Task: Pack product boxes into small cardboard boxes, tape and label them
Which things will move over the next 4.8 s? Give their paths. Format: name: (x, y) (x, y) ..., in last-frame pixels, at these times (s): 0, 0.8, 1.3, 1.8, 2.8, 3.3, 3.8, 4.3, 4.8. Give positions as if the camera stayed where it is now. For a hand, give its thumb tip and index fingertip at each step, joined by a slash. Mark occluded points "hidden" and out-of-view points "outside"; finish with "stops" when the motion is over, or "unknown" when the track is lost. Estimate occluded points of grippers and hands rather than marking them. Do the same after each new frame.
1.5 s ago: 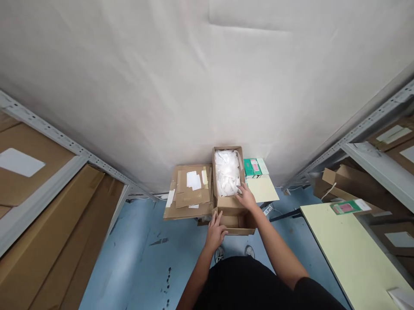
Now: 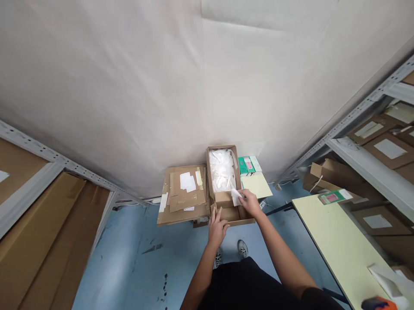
small brown cardboard box: (233, 211) (307, 230) (365, 258) (353, 229) (352, 228) (352, 228) (352, 228) (354, 228) (362, 231)
green product box: (334, 197) (334, 197) (334, 197) (334, 197) (326, 186) (351, 203) (347, 230) (343, 231) (349, 231)
small white plastic packets: (236, 196) (315, 234) (381, 262) (362, 222) (359, 216) (359, 216) hidden hidden hidden
left hand: (227, 225)/(228, 227) (300, 239)/(301, 239) (352, 254)/(355, 256) (337, 223)/(344, 226) (332, 182)/(335, 179) (352, 190)/(359, 185) (346, 217)/(353, 208) (337, 223)/(347, 218) (346, 224)/(345, 224)
right hand: (240, 198)/(236, 193) (337, 234)/(337, 223) outside (390, 232)/(398, 228) (339, 186)/(341, 183) (382, 207)/(379, 210) (384, 243)/(389, 246) (375, 237)/(392, 239) (375, 247)/(400, 248)

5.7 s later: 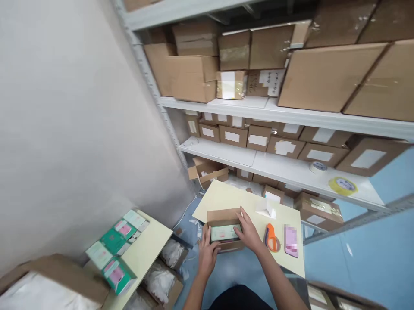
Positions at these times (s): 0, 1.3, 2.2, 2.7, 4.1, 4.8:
small brown cardboard box: (225, 230) outside outside outside (229, 207) (232, 212)
green product box: (225, 232) outside outside outside (226, 205) (228, 204)
small white plastic packets: hidden outside outside outside (236, 213) (237, 214)
left hand: (216, 246)/(220, 245) outside outside outside (220, 214)/(222, 216) (217, 218)/(222, 206)
right hand: (237, 227)/(234, 212) outside outside outside (239, 220)/(240, 208) (245, 223)/(254, 216)

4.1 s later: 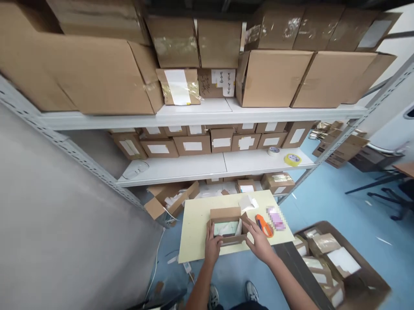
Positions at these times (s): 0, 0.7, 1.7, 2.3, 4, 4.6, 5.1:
orange and blue tape dispenser: (264, 226) (264, 226) (264, 226) (264, 226) hidden (238, 225) (240, 228)
left hand: (221, 240)/(223, 240) (218, 247)/(216, 229) (214, 233)/(211, 224) (221, 231)/(221, 225) (230, 252)/(220, 228) (228, 244)/(222, 228) (232, 217)/(234, 219)
right hand: (248, 236)/(243, 222) (249, 232)/(252, 219) (240, 232)/(242, 223) (243, 232)/(246, 225) unknown

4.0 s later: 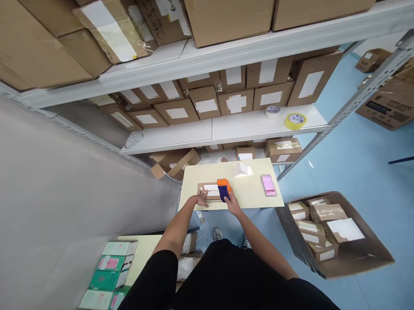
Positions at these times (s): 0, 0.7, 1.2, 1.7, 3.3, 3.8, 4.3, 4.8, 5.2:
small brown cardboard box: (211, 192) (209, 192) (204, 192) (204, 192) hidden (221, 193) (207, 190) (197, 191) (219, 187)
orange and blue tape dispenser: hidden (217, 190) (216, 192) (212, 192) (220, 191) (253, 197) (215, 188) (197, 188) (228, 188)
left hand: (209, 210)/(207, 191) (209, 204)/(208, 191) (210, 183)/(213, 185) (206, 184)/(208, 186) unknown

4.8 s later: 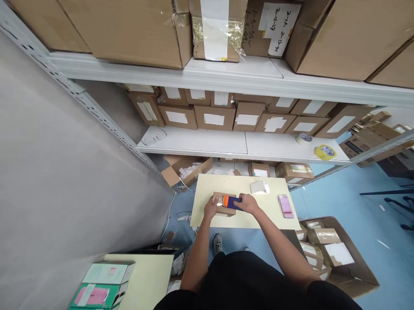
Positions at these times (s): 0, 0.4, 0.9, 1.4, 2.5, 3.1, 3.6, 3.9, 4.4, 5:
small brown cardboard box: (224, 204) (248, 203) (236, 199) (225, 200) (238, 201) (233, 199) (236, 196) stops
orange and blue tape dispenser: (231, 202) (266, 207) (261, 206) (230, 199) (263, 204) (240, 196) (265, 205) (254, 204) (265, 206) (266, 208)
left hand: (218, 196)/(216, 196) (241, 195)/(239, 194) (227, 190)/(226, 191) (218, 195)/(212, 192) (226, 194)/(224, 196) (228, 190)/(225, 190) (230, 190)/(228, 190) (230, 191)/(228, 190) (231, 191)/(229, 190) (231, 195)/(228, 190)
right hand: (235, 201)/(240, 202) (271, 207)/(278, 210) (263, 205)/(269, 210) (231, 200)/(236, 199) (265, 203)/(271, 207) (241, 195)/(246, 194) (268, 204)/(274, 205) (253, 203)/(255, 202) (266, 218)/(264, 210) (247, 208)/(248, 198)

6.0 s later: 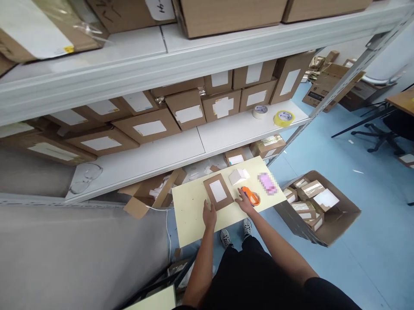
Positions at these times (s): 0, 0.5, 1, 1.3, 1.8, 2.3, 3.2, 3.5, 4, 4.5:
white shipping label: (237, 176) (239, 174) (247, 172) (253, 168) (263, 163) (235, 176) (230, 174) (240, 183) (237, 183) (230, 185)
white label sheet: hidden hidden (242, 176) (236, 183) (234, 178) (238, 177) (244, 175) stops
left hand: (212, 203)/(206, 199) (233, 197)/(232, 192) (249, 176)/(245, 173) (251, 173)/(245, 177) (247, 169)/(243, 169) (244, 179)/(240, 177) (242, 178)/(231, 172) (251, 181)/(246, 177) (232, 181)/(241, 182) (233, 189)/(234, 191)
right hand: (236, 200)/(237, 188) (247, 173)/(243, 172) (253, 174)/(251, 175) (257, 170)/(256, 173) (269, 165)/(268, 166) (251, 180)/(247, 177) (258, 178)/(256, 182) (254, 180)/(252, 182) (248, 180)/(248, 183) (232, 187)/(237, 189)

